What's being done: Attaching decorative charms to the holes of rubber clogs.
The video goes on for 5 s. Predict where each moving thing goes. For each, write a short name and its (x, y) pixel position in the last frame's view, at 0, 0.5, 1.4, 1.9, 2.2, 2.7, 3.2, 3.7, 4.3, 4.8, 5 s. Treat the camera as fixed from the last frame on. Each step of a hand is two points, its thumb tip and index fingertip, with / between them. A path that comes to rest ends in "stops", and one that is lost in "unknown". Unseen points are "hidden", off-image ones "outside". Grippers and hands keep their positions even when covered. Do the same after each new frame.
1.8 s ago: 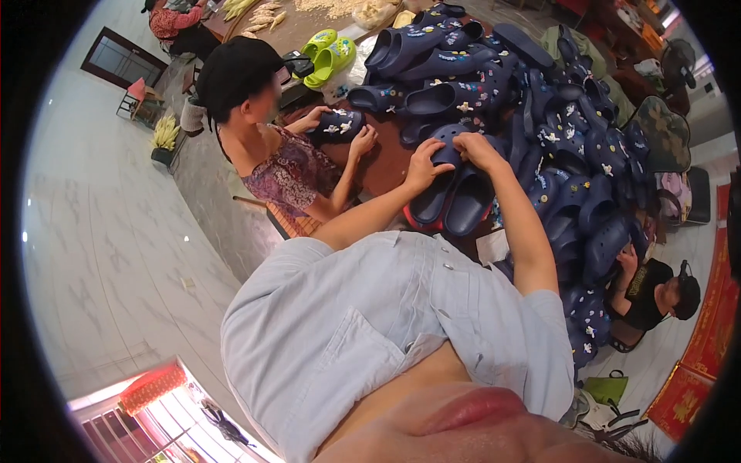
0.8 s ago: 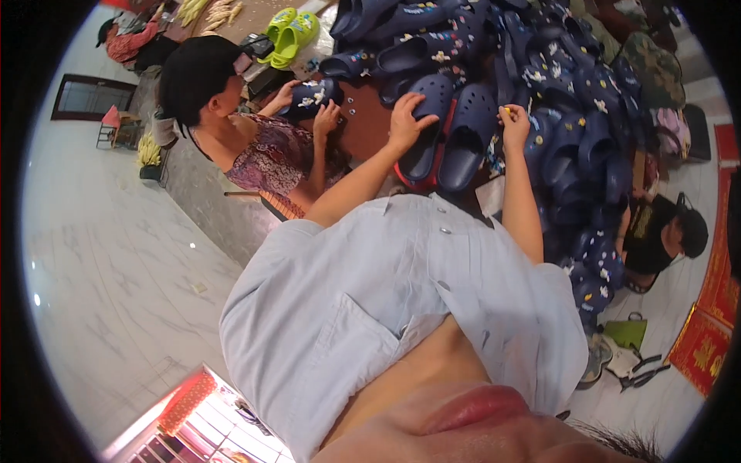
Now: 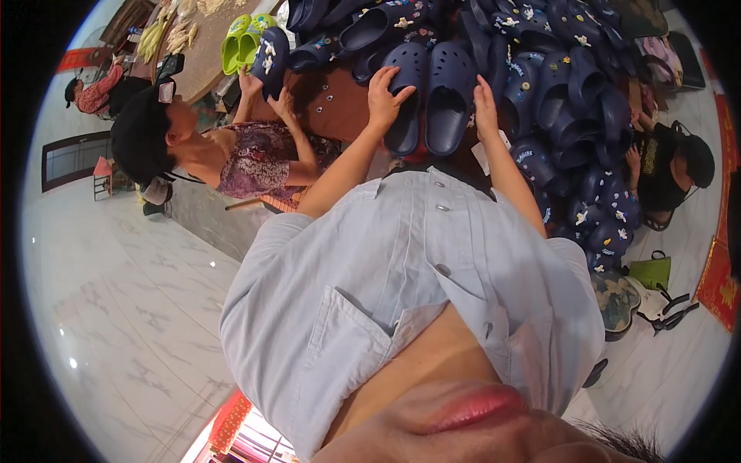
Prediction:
navy rubber clog: (404, 98) (400, 102) (406, 104) (396, 110) (393, 109) (391, 101) (396, 104) (402, 98) (393, 104) (399, 98) (399, 96)
navy rubber clog: (448, 98) (443, 103) (446, 111) (441, 112) (437, 110) (438, 104) (439, 104) (443, 104) (434, 108) (442, 103) (443, 99)
left hand: (412, 88)/(398, 70) (405, 93)/(392, 75) (410, 113)/(404, 95) (423, 151)/(425, 133) (423, 132)/(419, 117) (424, 130)/(420, 120) (427, 129)/(424, 115) (430, 126)/(428, 113) (425, 131)/(420, 117) (430, 125)/(427, 111) (429, 122)/(426, 108)
right hand: (477, 88)/(477, 78) (452, 103)/(464, 80) (480, 154)/(479, 146) (469, 122)/(461, 109) (467, 121)/(463, 111) (460, 94)/(455, 80) (463, 95)/(455, 86) (459, 104)/(461, 84) (458, 101)/(452, 89) (469, 85)/(469, 84) (479, 83)/(480, 82)

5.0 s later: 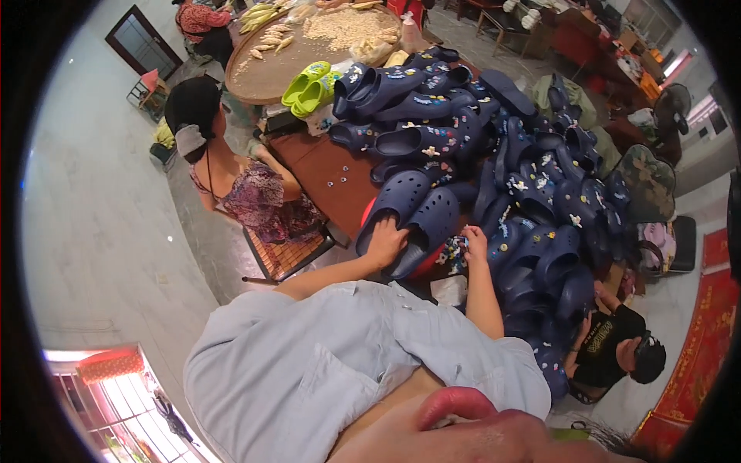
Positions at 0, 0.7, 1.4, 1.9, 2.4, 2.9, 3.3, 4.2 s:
blue lettering charm: hidden hidden hidden hidden hidden (427, 241) (473, 231) (455, 194)
right hand: (465, 229)/(467, 228) (407, 240)/(410, 234) (405, 241)/(405, 228) (404, 243)/(405, 228) (414, 242)/(413, 237) (423, 241)/(428, 238) (463, 230)/(468, 229) (452, 198)/(457, 191)

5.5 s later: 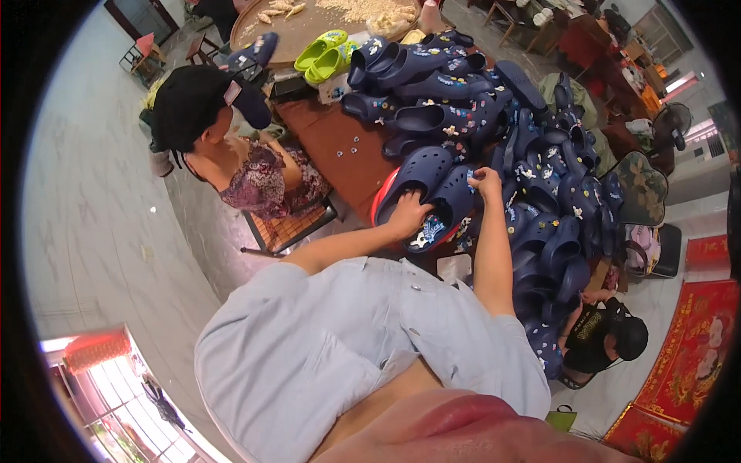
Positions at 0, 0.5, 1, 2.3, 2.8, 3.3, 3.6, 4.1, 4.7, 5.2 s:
blue lettering charm: hidden hidden hidden hidden (438, 225) (450, 221) (459, 191) (439, 152) (431, 151) (430, 152)
right hand: (469, 182)/(477, 175) (476, 203)/(484, 197) (471, 230)/(473, 225) (427, 243)/(430, 236) (436, 242)/(439, 232) (451, 232)/(452, 226) (462, 202)/(463, 195) (444, 155)/(444, 150) (441, 152)/(438, 148) (440, 161)/(438, 155)

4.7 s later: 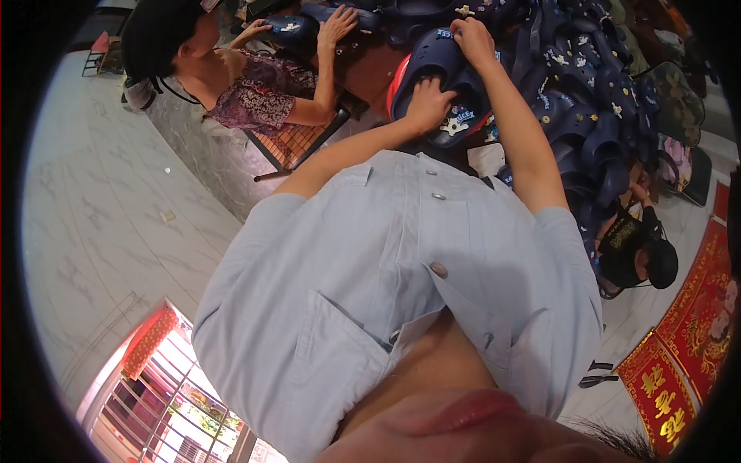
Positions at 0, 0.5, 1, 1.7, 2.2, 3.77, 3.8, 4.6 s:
left hand: (449, 106)/(456, 95) (449, 107)/(455, 97) (451, 108)/(457, 96) (451, 104)/(458, 93) (447, 113)/(461, 99) (463, 114)/(464, 107) stops
right hand: (457, 34)/(453, 30) (458, 43)/(455, 37) (456, 43)/(452, 38) (489, 59)/(485, 50) (508, 132)/(507, 124) (493, 125)/(492, 118) (494, 124)/(492, 117) (468, 120)/(471, 112)

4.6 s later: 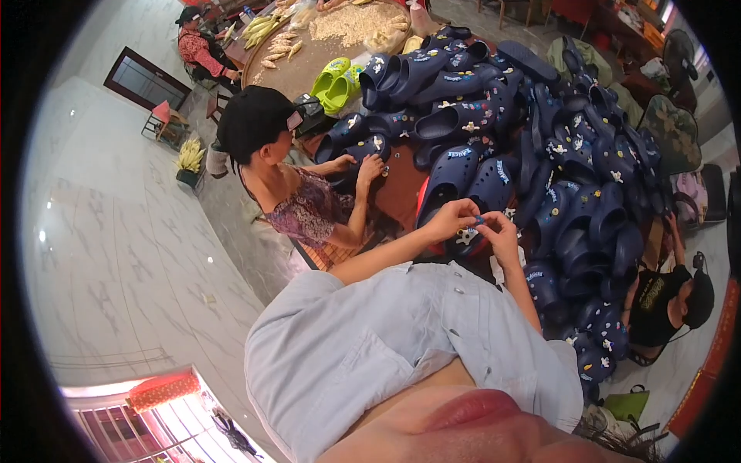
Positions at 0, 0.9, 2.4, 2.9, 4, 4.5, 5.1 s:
round blue charm: (479, 221) (497, 227) (502, 195) stops
left hand: (476, 222)/(478, 218) (477, 203)/(482, 182) (467, 200)/(475, 186) (467, 202)/(476, 186) (467, 223)/(472, 218) (471, 220)/(476, 213) (477, 223)/(477, 215)
right hand: (479, 228)/(481, 221) (500, 229)/(500, 225) (503, 196)/(510, 195) (502, 195)/(509, 193) (507, 225)/(504, 226) stops

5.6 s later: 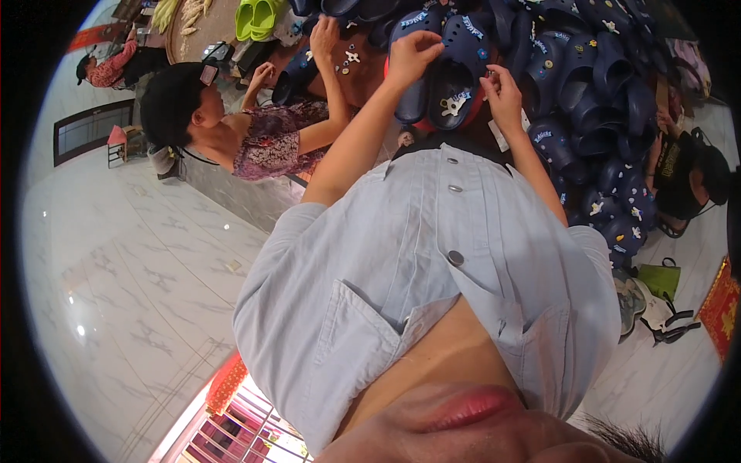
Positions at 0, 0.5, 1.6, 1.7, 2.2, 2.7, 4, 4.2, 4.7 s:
small light-blue charm: (442, 44) (453, 28) stops
white astronaut charm: (452, 106) (449, 106) (451, 105) (450, 104) (446, 107) (451, 106) (447, 90) (453, 86) (456, 88)
left hand: (443, 48)/(439, 42) (452, 33)/(449, 27) (430, 34)/(450, 35) (430, 33)/(450, 34) (427, 33)/(443, 31) (435, 85)/(444, 80) (438, 98)/(434, 89) (442, 101)/(438, 96) (437, 89)/(442, 90)
right hand: (484, 81)/(489, 70) (466, 88)/(473, 66) (465, 88)/(472, 67) (465, 88)/(472, 67) (464, 87)/(470, 66) (466, 88)/(473, 66) (458, 101)/(450, 82) (459, 90)/(458, 80) (453, 97)/(455, 83)

